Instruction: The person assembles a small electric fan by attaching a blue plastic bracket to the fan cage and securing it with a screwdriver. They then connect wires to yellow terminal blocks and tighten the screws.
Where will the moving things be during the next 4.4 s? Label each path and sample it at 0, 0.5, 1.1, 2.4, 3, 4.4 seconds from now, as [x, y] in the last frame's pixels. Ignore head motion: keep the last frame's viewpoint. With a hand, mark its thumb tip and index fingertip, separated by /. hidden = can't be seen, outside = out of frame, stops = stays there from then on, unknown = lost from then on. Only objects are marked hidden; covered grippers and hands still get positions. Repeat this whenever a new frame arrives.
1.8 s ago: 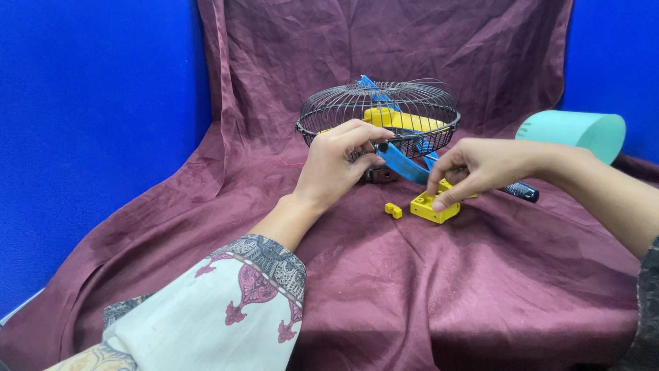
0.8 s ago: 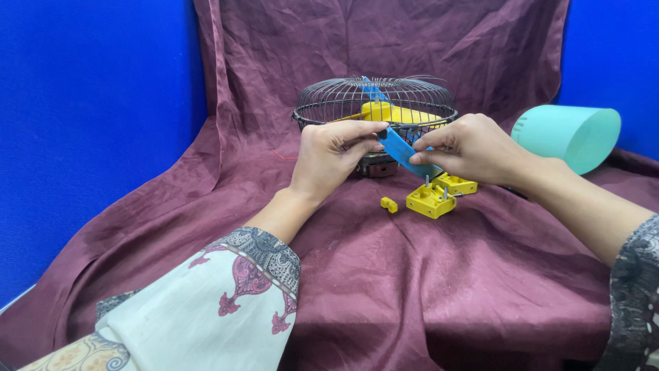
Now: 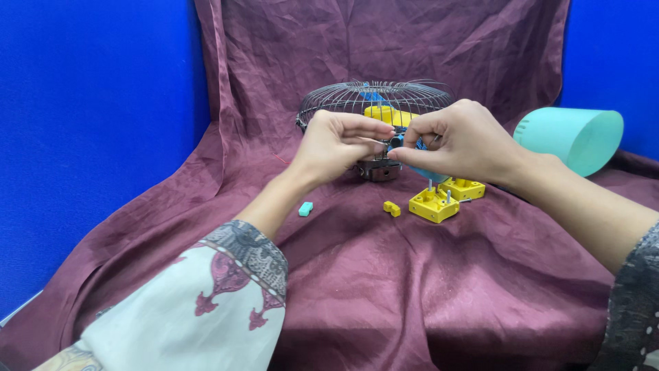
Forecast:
small mint-green clamp piece: [306, 209] [314, 202] [392, 129] [392, 137] [393, 137] [398, 137]
small metal screw: hidden hidden [428, 111] [384, 126] [386, 124] hidden
left hand: [379, 144]/[391, 127] [312, 203]/[323, 193] [386, 137]/[395, 116] [389, 147]/[386, 134] [389, 145]/[394, 148] [393, 150]/[396, 145]
right hand: [400, 158]/[417, 156] [411, 150]/[422, 149] [438, 117]/[437, 107] [391, 122]/[381, 115] [391, 117]/[377, 117] [433, 87]/[418, 89]

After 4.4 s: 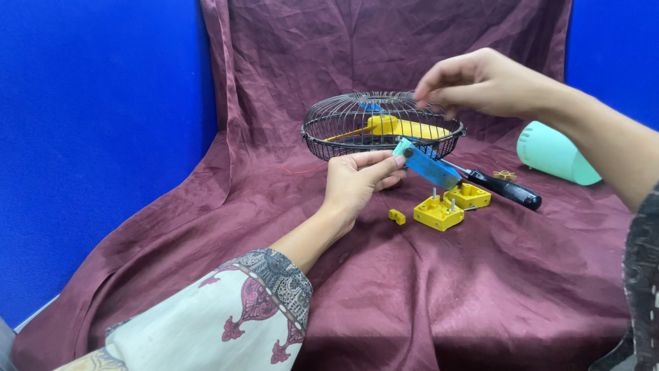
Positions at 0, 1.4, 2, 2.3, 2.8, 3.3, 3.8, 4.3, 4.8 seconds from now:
black-handled screwdriver: [498, 185] [486, 32] [360, 24] [338, 33] [330, 37] [318, 64] [315, 76] stops
left hand: [397, 160]/[399, 155] [400, 160]/[402, 156] [400, 161]/[402, 157] [400, 161]/[402, 157] [402, 162]/[405, 158] [404, 163]/[404, 159] [407, 161]/[407, 156] [424, 177]/[415, 179] [430, 169]/[426, 169]
right hand: [436, 99]/[420, 100] [472, 55]/[476, 51] outside/[342, 27] [334, 31]/[333, 60] [328, 42]/[328, 67] [332, 89]/[325, 83] [330, 97]/[317, 97] stops

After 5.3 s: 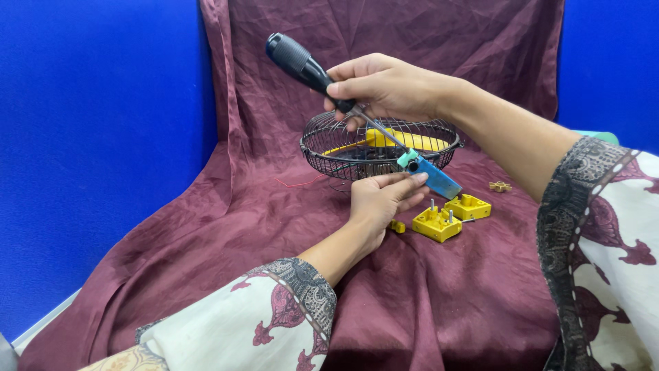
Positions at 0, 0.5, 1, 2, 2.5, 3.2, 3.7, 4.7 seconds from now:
black-handled screwdriver: [320, 80] [315, 88] [319, 87] [322, 87] [314, 102] [306, 129] [325, 98] [319, 96]
left hand: [421, 179]/[420, 177] [419, 180]/[419, 176] [395, 154]/[414, 173] [398, 159]/[409, 168] [398, 161]/[410, 168] [401, 161]/[410, 169] [402, 161]/[411, 168] [404, 168]/[415, 173]
right hand: [330, 88]/[319, 95] [328, 100]/[311, 98] [327, 117]/[307, 100] [331, 93]/[319, 103] [322, 125]/[308, 110] [319, 152]/[309, 127] [336, 121]/[320, 135] [336, 106]/[322, 110]

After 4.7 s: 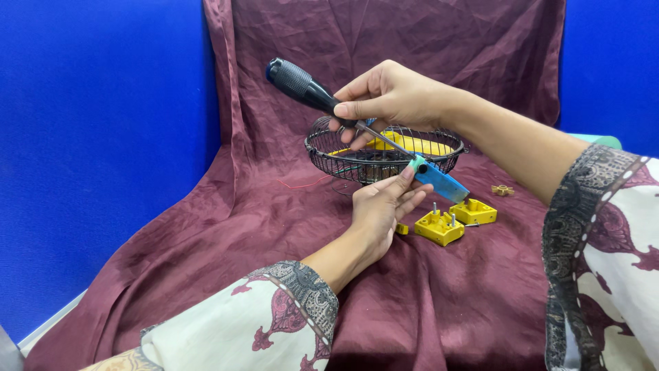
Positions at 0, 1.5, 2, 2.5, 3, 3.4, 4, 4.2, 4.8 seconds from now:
black-handled screwdriver: [323, 100] [342, 70] [328, 96] [321, 99] [325, 98] [314, 126] [342, 78] [349, 86] [335, 86]
blue plastic bracket: [444, 183] [445, 186] [448, 185] [446, 185] [447, 187] [444, 190] [448, 184] [455, 180] [462, 174]
small mint-green clamp piece: [417, 163] [416, 166] [418, 163] [411, 164] [412, 165] [412, 165] [413, 165] [425, 167] [432, 167]
left hand: [407, 170]/[418, 176] [406, 167]/[417, 177] [413, 169]/[421, 175] [405, 169]/[419, 177] [405, 169]/[419, 177] [409, 170]/[422, 175] [408, 171]/[423, 177] [407, 169]/[420, 173] [421, 180]/[422, 175]
right hand: [341, 110]/[327, 113] [356, 92]/[343, 101] [337, 106]/[333, 123] [341, 119]/[329, 104] [331, 120]/[323, 115] [324, 142]/[316, 129] [339, 104]/[353, 86] [346, 117]/[363, 88] [342, 116]/[333, 94]

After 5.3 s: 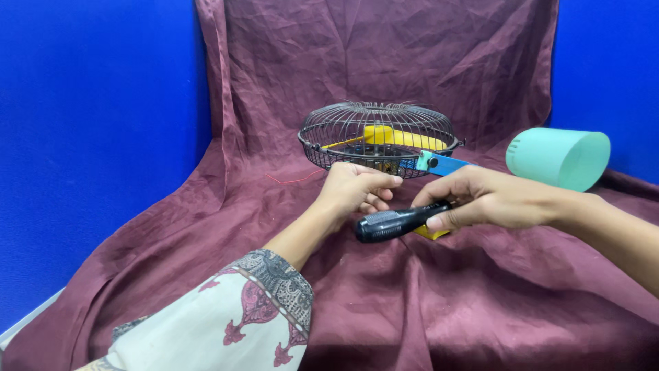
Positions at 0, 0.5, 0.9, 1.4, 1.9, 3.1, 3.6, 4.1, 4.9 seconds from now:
black-handled screwdriver: [417, 216] [429, 245] stops
yellow block with two upright bolts: [431, 232] [431, 232] [441, 222] stops
small metal screw: hidden hidden hidden hidden [424, 176] [414, 171] [411, 163] [410, 163] hidden
left hand: [396, 178]/[390, 189] [394, 204]/[396, 202] [422, 215]/[413, 203] [417, 202]/[418, 193] [431, 195]/[433, 166] [409, 176]/[407, 164] [405, 168]/[406, 156] stops
right hand: [429, 226]/[412, 221] [443, 229]/[428, 223] [468, 203]/[451, 202] [459, 220]/[449, 207] [441, 165]/[435, 159] [423, 179]/[428, 150] stops

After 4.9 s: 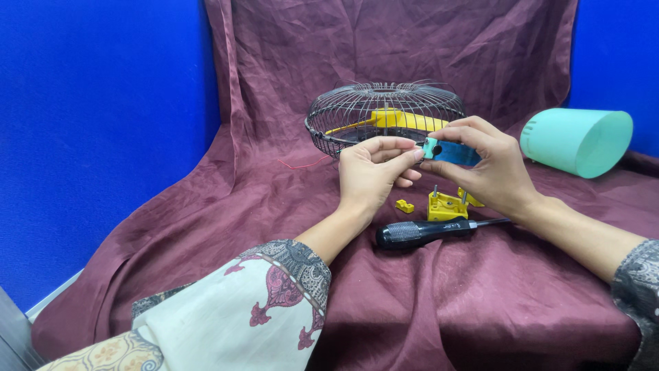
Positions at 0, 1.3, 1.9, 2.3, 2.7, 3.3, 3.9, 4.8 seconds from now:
black-handled screwdriver: [438, 230] [438, 230] [438, 230] [431, 236] [442, 131] [339, 50] [328, 74] [327, 73]
left hand: [417, 150]/[414, 142] [410, 157]/[424, 174] [407, 156]/[421, 160] [407, 153]/[425, 154] stops
right hand: [430, 168]/[436, 137] [432, 170]/[436, 140] [426, 169]/[433, 143] [442, 252]/[414, 228] [447, 140]/[415, 130] [344, 54]/[330, 52] [331, 82]/[319, 76] [332, 84]/[322, 78]

